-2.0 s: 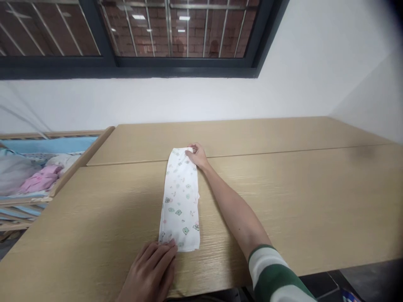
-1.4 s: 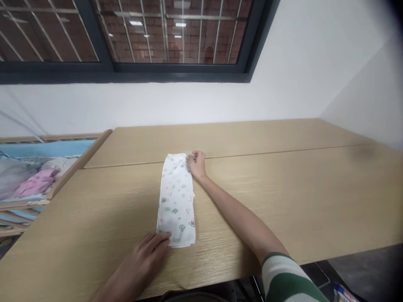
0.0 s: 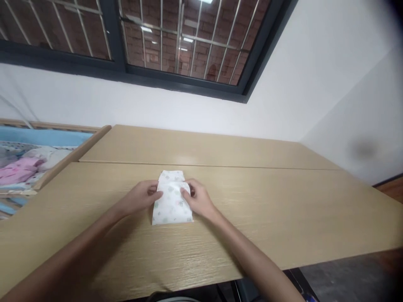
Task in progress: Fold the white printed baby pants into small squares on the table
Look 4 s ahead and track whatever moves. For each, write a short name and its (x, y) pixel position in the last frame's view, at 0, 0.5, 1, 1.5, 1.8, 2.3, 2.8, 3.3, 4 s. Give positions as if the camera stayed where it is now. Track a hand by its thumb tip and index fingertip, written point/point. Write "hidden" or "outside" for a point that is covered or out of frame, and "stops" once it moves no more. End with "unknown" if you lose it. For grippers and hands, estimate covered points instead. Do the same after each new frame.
white printed baby pants: (172, 199) (174, 192) (172, 189) (172, 192) (173, 192) (173, 187) stops
left hand: (164, 191)/(164, 195) (166, 185)/(164, 180) (178, 224)/(173, 217) (170, 215)/(173, 209) (164, 212)/(167, 208) (162, 198)/(163, 200) (160, 197)/(162, 196) unknown
right hand: (182, 188)/(181, 187) (183, 171)/(186, 165) (155, 203)/(148, 195) (170, 175)/(166, 166) (183, 181)/(181, 181) (185, 205)/(176, 192) (182, 193)/(181, 194) (183, 186)/(184, 174) (186, 186)/(183, 177)

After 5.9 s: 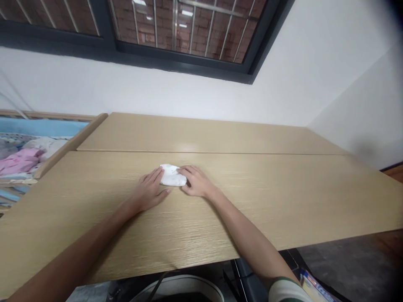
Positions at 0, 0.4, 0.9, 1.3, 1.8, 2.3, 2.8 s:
left hand: (169, 190)/(165, 171) (160, 178)/(162, 176) (167, 184)/(164, 172) (178, 207)/(181, 196) (182, 210)/(179, 191) (181, 209)/(180, 188) (159, 174)/(153, 181)
right hand: (183, 184)/(176, 171) (179, 176)/(178, 169) (178, 171)/(185, 164) (167, 188)/(158, 175) (164, 181)/(157, 172) (167, 166)/(165, 158) (178, 159)/(178, 155)

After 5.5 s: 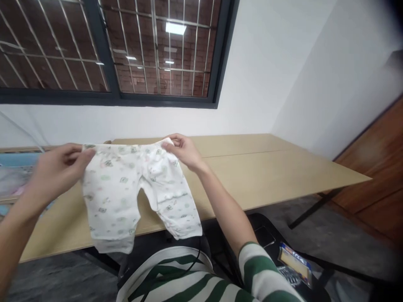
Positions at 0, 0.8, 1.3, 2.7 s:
white printed baby pants: (140, 183) (162, 189) (161, 192) (161, 185)
right hand: (161, 144)/(164, 142) (178, 159)/(177, 159) (180, 159)/(178, 158) (179, 163)/(176, 158)

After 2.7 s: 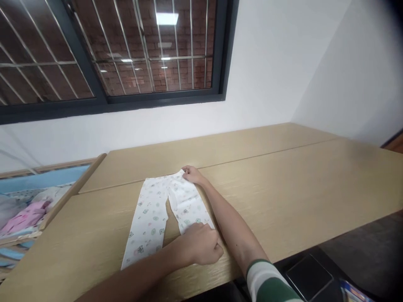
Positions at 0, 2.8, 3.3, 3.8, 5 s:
white printed baby pants: (164, 214) (158, 229) (152, 239) (150, 232) (159, 202)
right hand: (184, 176)/(181, 170) (156, 181)/(152, 174) (167, 291)/(152, 279) (159, 247)/(164, 249) (149, 226)/(141, 216)

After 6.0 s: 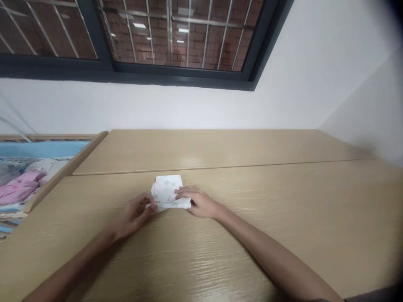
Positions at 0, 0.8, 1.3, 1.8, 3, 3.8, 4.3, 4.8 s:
white printed baby pants: (169, 193) (170, 185) (173, 184) (172, 184) (170, 183) (171, 187) (163, 184) (167, 187)
left hand: (156, 207)/(155, 206) (157, 189)/(152, 194) (159, 187)/(155, 191) (159, 186)/(155, 190) (167, 200)/(170, 181) (158, 193)/(164, 186) (157, 180)/(158, 186) (163, 189)/(162, 177)
right hand: (180, 208)/(175, 198) (180, 182)/(180, 167) (183, 178)/(182, 176) (183, 178)/(181, 175) (173, 195)/(178, 171) (175, 196)/(178, 175) (176, 201)/(183, 169) (174, 193)/(171, 185)

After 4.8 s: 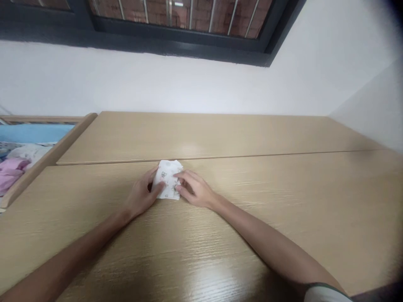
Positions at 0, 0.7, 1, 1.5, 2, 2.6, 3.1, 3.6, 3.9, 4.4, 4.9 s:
left hand: (164, 182)/(161, 168) (164, 192)/(166, 183) (165, 193)/(166, 187) (167, 204)/(177, 197) (168, 207)/(177, 206) (170, 209)/(181, 198) (168, 202)/(179, 197) (171, 199)/(179, 195) stops
right hand: (177, 187)/(173, 178) (179, 182)/(177, 179) (179, 182)/(176, 176) (180, 181)/(176, 174) (171, 204)/(161, 186) (168, 180)/(160, 168) (170, 178)/(164, 166) stops

